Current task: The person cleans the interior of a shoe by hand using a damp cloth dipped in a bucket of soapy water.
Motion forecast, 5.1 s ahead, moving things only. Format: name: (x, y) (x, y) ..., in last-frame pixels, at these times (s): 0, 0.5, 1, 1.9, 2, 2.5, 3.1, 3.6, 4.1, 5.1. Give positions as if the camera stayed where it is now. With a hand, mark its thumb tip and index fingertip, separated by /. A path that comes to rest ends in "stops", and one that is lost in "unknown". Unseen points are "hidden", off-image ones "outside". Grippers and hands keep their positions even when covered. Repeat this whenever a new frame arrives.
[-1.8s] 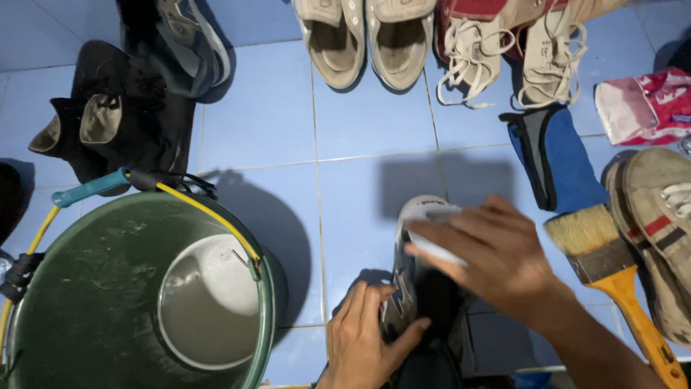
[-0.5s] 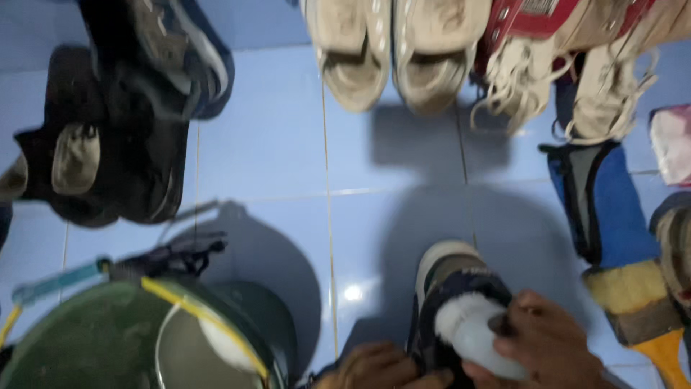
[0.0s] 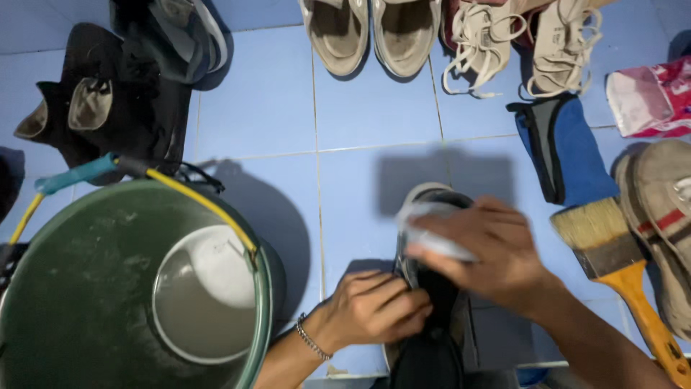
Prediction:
dark gray sneaker: (432, 294) (431, 308) (432, 298) (432, 291) (435, 291) (434, 299) (419, 299) (426, 295) (426, 290) (412, 297)
small white scrub brush: (437, 236) (439, 227) (442, 218) (445, 224) (443, 244) (437, 260) (452, 265) (448, 290) (444, 261) (448, 251)
left hand: (431, 312)/(423, 306) (427, 307)/(420, 308) (434, 310)/(419, 288) (414, 300)/(407, 307) (416, 303)/(404, 310) (414, 295)/(383, 294) (417, 305)/(416, 223) (411, 305)/(417, 221) (413, 306)/(410, 216) (377, 252)/(377, 271)
right hand: (412, 266)/(411, 237) (415, 252)/(416, 228) (423, 246)/(422, 223) (414, 243)/(417, 221) (412, 265)/(411, 250) (423, 261)/(416, 239) (426, 296)/(428, 274) (440, 295)/(428, 296) (431, 277)/(428, 268) (447, 306)/(437, 275)

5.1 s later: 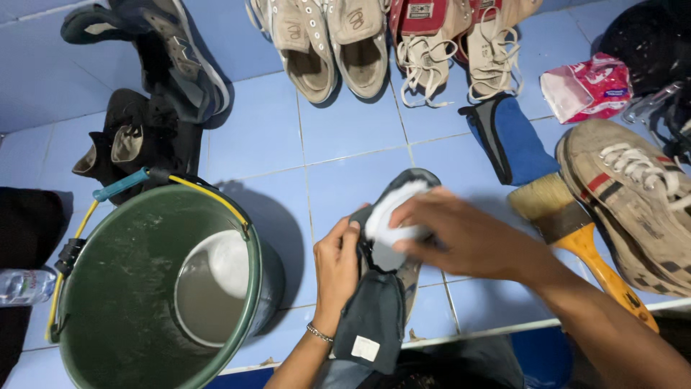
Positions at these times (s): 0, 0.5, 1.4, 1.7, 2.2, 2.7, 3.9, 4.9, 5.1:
dark gray sneaker: (387, 268) (393, 266) (422, 272) (413, 270) (413, 269) (413, 266) (406, 262) (405, 266) (406, 261)
small white scrub brush: (396, 214) (399, 224) (455, 170) (423, 219) (409, 218) (406, 210) (403, 218) (405, 190) (400, 207)
left hand: (354, 233)/(356, 250) (357, 239)/(372, 245) (402, 250)/(362, 211) (385, 229)/(395, 231) (381, 240)/(373, 209) (381, 256)/(367, 212) (378, 265)/(367, 216) (384, 274)/(368, 223) (391, 278)/(366, 225)
right hand: (399, 256)/(393, 235) (395, 254)/(387, 234) (492, 183)/(504, 149) (409, 254)/(414, 197) (395, 243)/(412, 205) (399, 241)/(405, 205) (390, 258)/(407, 227) (389, 224)/(407, 193) (386, 229)/(403, 199)

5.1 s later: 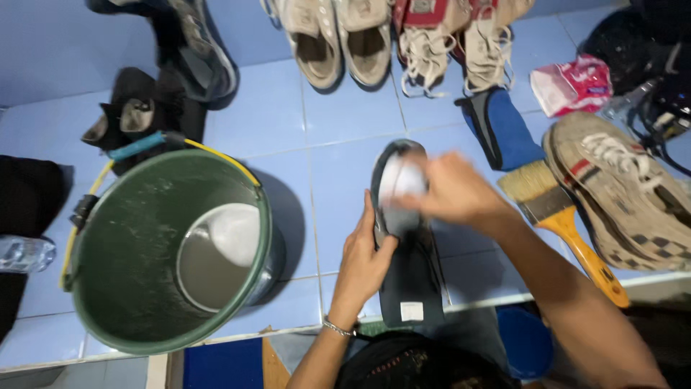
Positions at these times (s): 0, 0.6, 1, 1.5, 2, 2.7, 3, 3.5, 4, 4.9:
dark gray sneaker: (406, 232) (407, 235) (409, 232) (414, 232) (417, 226) (417, 217) (420, 218) (424, 215) (419, 205) (415, 237)
small white scrub brush: (403, 182) (408, 189) (411, 206) (419, 220) (417, 196) (418, 183) (421, 203) (426, 191) (425, 164) (417, 219)
left hand: (392, 247)/(370, 200) (396, 247)/(377, 198) (403, 273)/(382, 204) (401, 274)/(387, 205) (399, 272)/(388, 209) (399, 270)/(387, 205) (400, 270)/(391, 205) (401, 272)/(396, 208) (400, 272)/(395, 209) (429, 285)/(387, 205)
right hand: (389, 201)/(405, 175) (394, 215)/(399, 185) (398, 242)/(399, 210) (404, 241)/(400, 210) (408, 223)/(405, 193) (408, 217)/(408, 192) (408, 222)/(408, 196) (414, 201)/(417, 183) (416, 201)/(417, 172) (405, 236)/(404, 204)

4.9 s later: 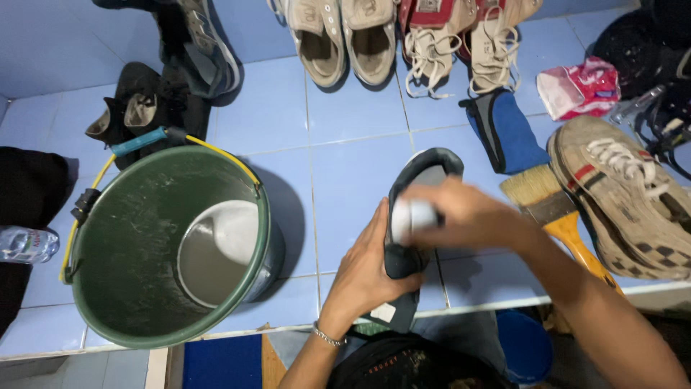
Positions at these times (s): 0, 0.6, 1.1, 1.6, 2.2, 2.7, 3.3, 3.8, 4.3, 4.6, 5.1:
dark gray sneaker: (412, 238) (412, 230) (418, 230) (403, 218) (406, 215) stops
small white scrub brush: (415, 219) (415, 209) (420, 214) (408, 211) (421, 182) (411, 199) (418, 178) (417, 185) (410, 206) (421, 187) (426, 164)
left hand: (426, 287)/(385, 204) (426, 279)/(390, 208) (440, 285)/(386, 203) (397, 277)/(371, 214) (398, 272)/(375, 221) (397, 273)/(376, 217) (399, 270)/(377, 215) (402, 271)/(376, 219) stops
right hand: (402, 236)/(403, 204) (405, 231)/(404, 206) (413, 231)/(409, 198) (402, 228)/(401, 201) (402, 212)/(414, 180) (398, 225)/(403, 195) (402, 214)/(410, 179) (405, 218)/(409, 183) (401, 224)/(406, 189) (408, 205)/(415, 173) (406, 191)/(417, 162)

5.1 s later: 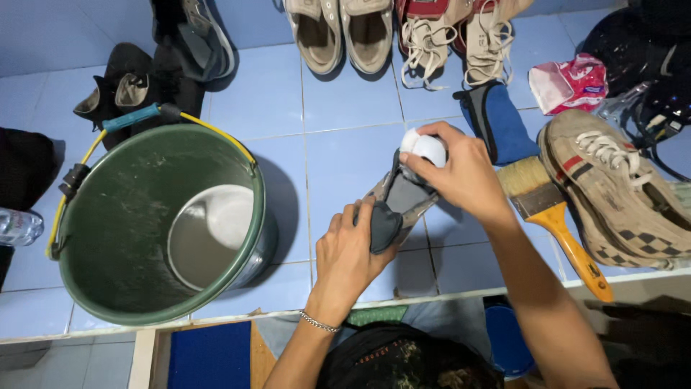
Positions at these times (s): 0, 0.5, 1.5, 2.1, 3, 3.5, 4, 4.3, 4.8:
dark gray sneaker: (404, 200) (405, 224) (411, 228) (411, 224) (412, 224) (412, 223) (413, 224) (413, 217) (414, 218)
small white scrub brush: (423, 150) (426, 177) (443, 198) (423, 212) (440, 192) (442, 190) (437, 196) (429, 200) (430, 199)
left hand: (398, 259)/(375, 209) (395, 274)/(374, 219) (396, 288)/(386, 217) (397, 284)/(391, 211) (396, 291)/(393, 209) (397, 289)/(390, 209) stops
right hand: (404, 177)/(414, 149) (406, 204)/(414, 182) (428, 226)/(437, 194) (413, 239)/(422, 208) (424, 228)/(431, 201) (429, 226)/(437, 197) (425, 223)/(435, 198) (421, 230)/(424, 198) (430, 229)/(425, 198)

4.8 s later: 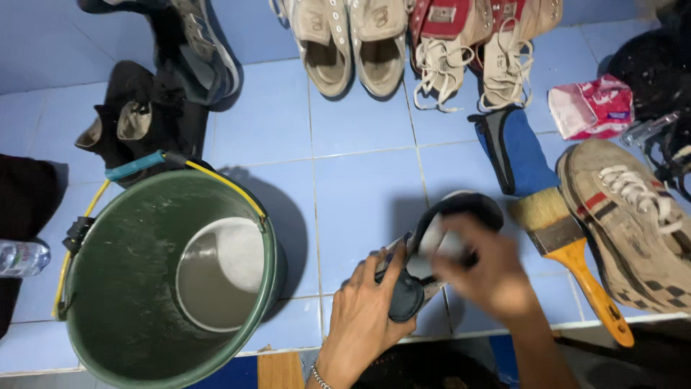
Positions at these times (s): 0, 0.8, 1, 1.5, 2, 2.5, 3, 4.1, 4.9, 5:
dark gray sneaker: (425, 259) (424, 260) (425, 259) (426, 260) (429, 265) (437, 265) (442, 267) (411, 251) stops
small white scrub brush: (443, 240) (441, 232) (440, 242) (434, 275) (430, 276) (503, 255) (498, 228) hidden (519, 228) (518, 238)
left hand: (411, 329)/(404, 251) (414, 326)/(405, 251) (415, 324)/(404, 251) (413, 330)/(399, 246) (413, 328)/(401, 249) (362, 264)/(379, 216) (451, 295)/(406, 243) (390, 277)/(395, 221) (406, 277)/(361, 215) (456, 365)/(370, 252)
right hand: (443, 272)/(437, 238) (431, 244)/(436, 219) (430, 249)/(430, 223) (433, 291)/(429, 260) (423, 277)/(440, 261) (528, 272)/(526, 234) (502, 260)/(524, 237) (456, 290)/(437, 279) (525, 262)/(520, 215) (519, 272)/(513, 226)

